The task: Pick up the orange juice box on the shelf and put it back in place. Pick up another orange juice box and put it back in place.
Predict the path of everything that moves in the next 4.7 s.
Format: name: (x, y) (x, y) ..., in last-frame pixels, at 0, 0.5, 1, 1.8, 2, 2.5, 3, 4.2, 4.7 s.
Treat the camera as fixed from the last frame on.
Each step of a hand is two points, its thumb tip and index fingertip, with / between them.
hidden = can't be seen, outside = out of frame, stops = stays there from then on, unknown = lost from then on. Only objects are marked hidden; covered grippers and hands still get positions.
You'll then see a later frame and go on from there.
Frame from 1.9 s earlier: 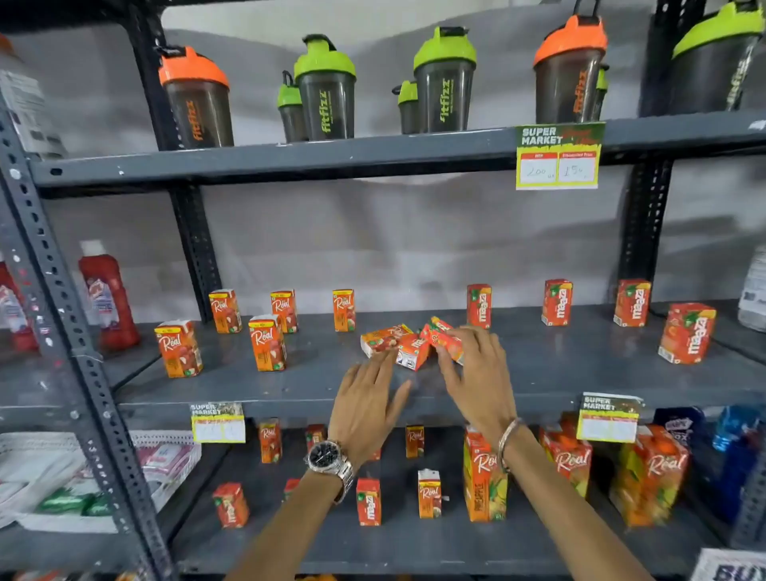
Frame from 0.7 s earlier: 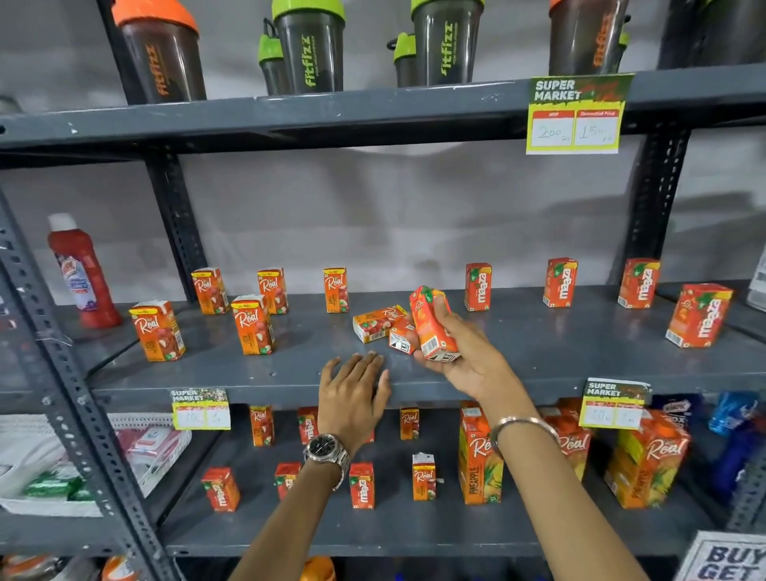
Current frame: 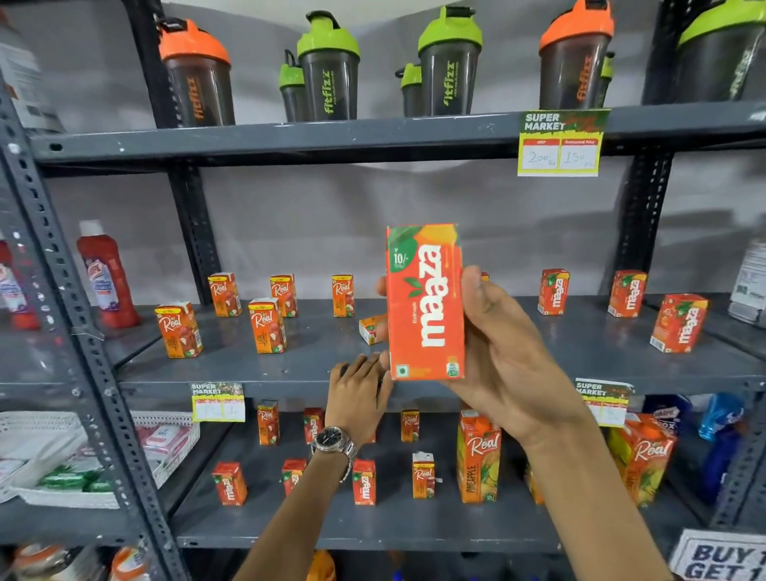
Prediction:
orange Maaza juice box: (425, 302) (453, 336) (567, 336) (582, 320) stops
orange Maaza juice box: (410, 336) (410, 336) (410, 336) (410, 336) (410, 336) (412, 337) (416, 335) (427, 302) (435, 307)
left hand: (387, 374)/(382, 371) (387, 373)/(382, 373) (387, 369)/(380, 366) (384, 368)/(379, 364) (385, 368)/(379, 364) (367, 368)/(363, 365) (364, 368)/(360, 364) (365, 370)/(361, 370) (362, 373)/(361, 373)
right hand: (474, 282)/(413, 266) (455, 317)/(447, 286) (574, 337)/(572, 316) (592, 314)/(592, 301) (601, 323)/(614, 301) (412, 315)/(431, 336) (405, 322)/(433, 327) (463, 281)/(406, 270) (426, 317)/(401, 274)

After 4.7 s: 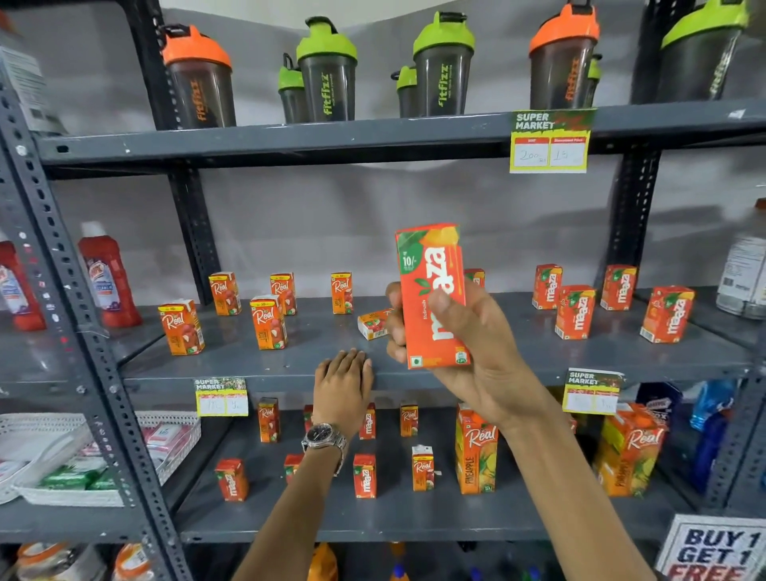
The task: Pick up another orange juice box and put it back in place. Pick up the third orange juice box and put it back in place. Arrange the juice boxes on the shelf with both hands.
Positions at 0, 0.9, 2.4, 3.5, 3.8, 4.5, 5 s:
orange Maaza juice box: (433, 296) (497, 313) stops
orange Real apple juice box: (375, 323) (375, 323) (377, 318) (395, 286) (386, 288) (333, 317) (333, 317)
left hand: (363, 366)/(361, 368) (362, 364)/(357, 358) (348, 364)/(345, 356) (354, 372)/(345, 361) (357, 373)/(346, 361) (368, 386)/(346, 358) (374, 400)/(350, 357)
right hand: (425, 301)/(400, 266) (494, 312)/(497, 303) (351, 325)/(401, 302) (418, 268)/(375, 266) (409, 273)/(363, 265) (328, 320)/(334, 305) (344, 337)/(355, 311)

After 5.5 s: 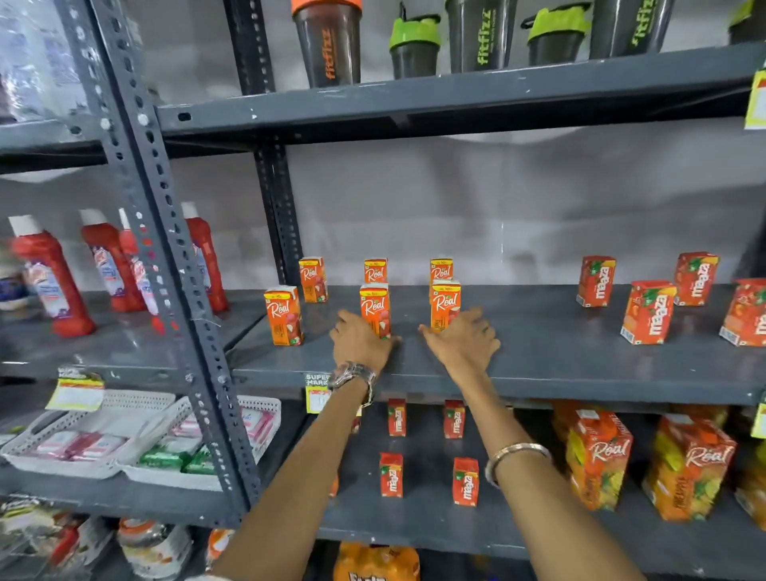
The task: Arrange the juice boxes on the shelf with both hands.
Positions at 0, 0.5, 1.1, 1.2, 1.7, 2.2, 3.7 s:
left hand: (400, 338)/(347, 319) (396, 334)/(360, 326) (397, 333)/(362, 325) (397, 333)/(361, 326) (440, 312)/(401, 297) (716, 348)/(638, 325) (711, 343)/(640, 323)
right hand: (419, 326)/(477, 313) (418, 333)/(461, 321) (420, 334)/(461, 320) (419, 335)/(462, 320) (483, 314)/(509, 307) (743, 323)/outside (750, 340)/outside

